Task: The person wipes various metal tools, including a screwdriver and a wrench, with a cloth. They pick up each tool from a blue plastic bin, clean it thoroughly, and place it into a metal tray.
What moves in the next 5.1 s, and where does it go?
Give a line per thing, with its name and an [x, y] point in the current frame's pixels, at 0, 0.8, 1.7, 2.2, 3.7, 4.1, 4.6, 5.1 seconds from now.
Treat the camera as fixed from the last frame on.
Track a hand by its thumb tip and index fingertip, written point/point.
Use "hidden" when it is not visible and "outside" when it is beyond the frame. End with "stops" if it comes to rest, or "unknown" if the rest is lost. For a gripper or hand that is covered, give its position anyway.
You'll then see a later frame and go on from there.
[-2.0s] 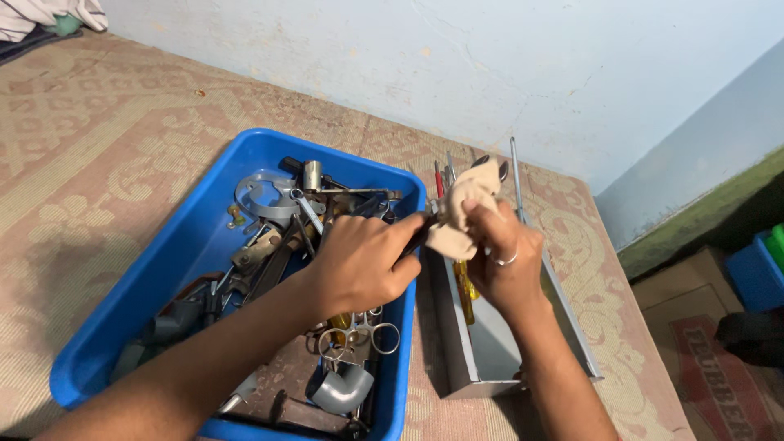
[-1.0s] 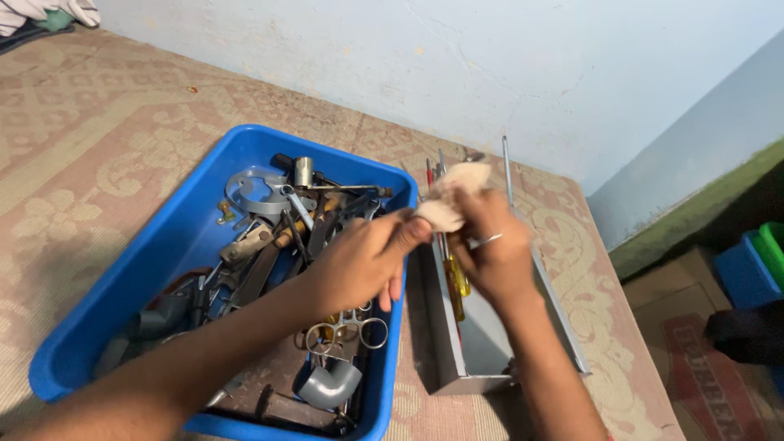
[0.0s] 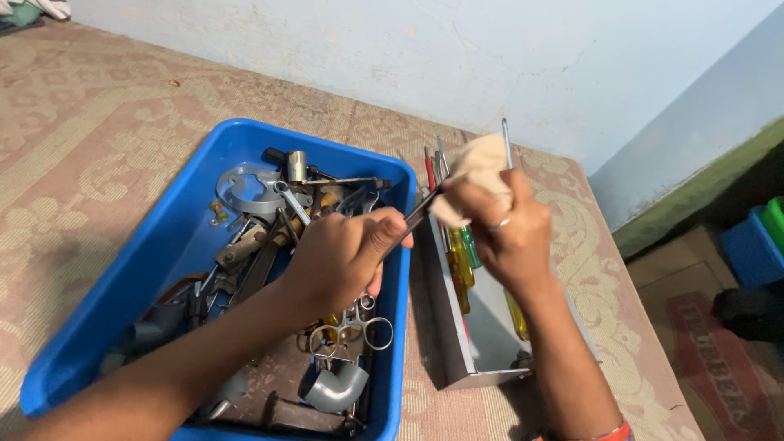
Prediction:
open-ended metal wrench: [419, 212] [422, 207] [413, 219] [419, 217] [390, 185] [356, 171] [360, 175] [401, 193]
beige cloth: [473, 176] [469, 177] [418, 219] [466, 184] [415, 174] [378, 160] [390, 155] [449, 162]
left hand: [396, 217]/[404, 251] [395, 217]/[406, 247] [402, 224]/[408, 235] [412, 241]/[398, 241] [381, 204]/[367, 191] [340, 176]/[335, 172] [347, 187]/[334, 187] [388, 217]/[375, 219]
right hand: [468, 210]/[445, 183] [455, 202]/[474, 159] [424, 239]/[430, 207] [453, 206]/[471, 171] [416, 203]/[410, 170] [381, 186]/[375, 156] [390, 185]/[388, 153] [453, 190]/[456, 144]

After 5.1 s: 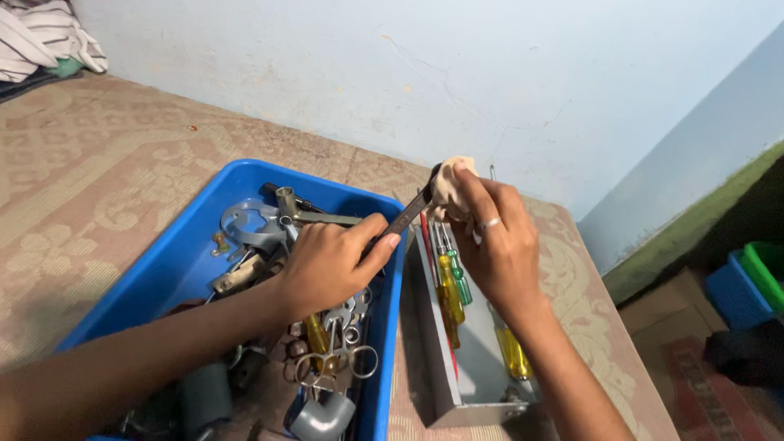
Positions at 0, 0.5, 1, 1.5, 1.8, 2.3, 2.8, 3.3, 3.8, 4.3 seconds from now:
open-ended metal wrench: [405, 217] [416, 259] [418, 247] [426, 240] [430, 242] [423, 245] stops
beige cloth: [454, 189] [440, 242] [467, 215] [487, 209] [485, 209] [445, 229] [483, 205] [491, 212] [457, 228] [481, 215]
left hand: [391, 240]/[378, 241] [407, 277]/[389, 284] [391, 261]/[398, 278] [392, 259]/[396, 267] [397, 265]/[411, 247] [405, 270]/[412, 244] [399, 266]/[422, 236] [407, 266]/[426, 245] [406, 266]/[419, 248] [400, 259]/[424, 244]
right hand: [457, 216]/[461, 172] [446, 257]/[448, 232] [456, 242]/[455, 218] [467, 245]/[464, 225] [472, 232]/[481, 212] [444, 261]/[439, 246] [466, 234]/[471, 215] [467, 238]/[473, 229] [453, 243]/[455, 235] [470, 230]/[475, 211]

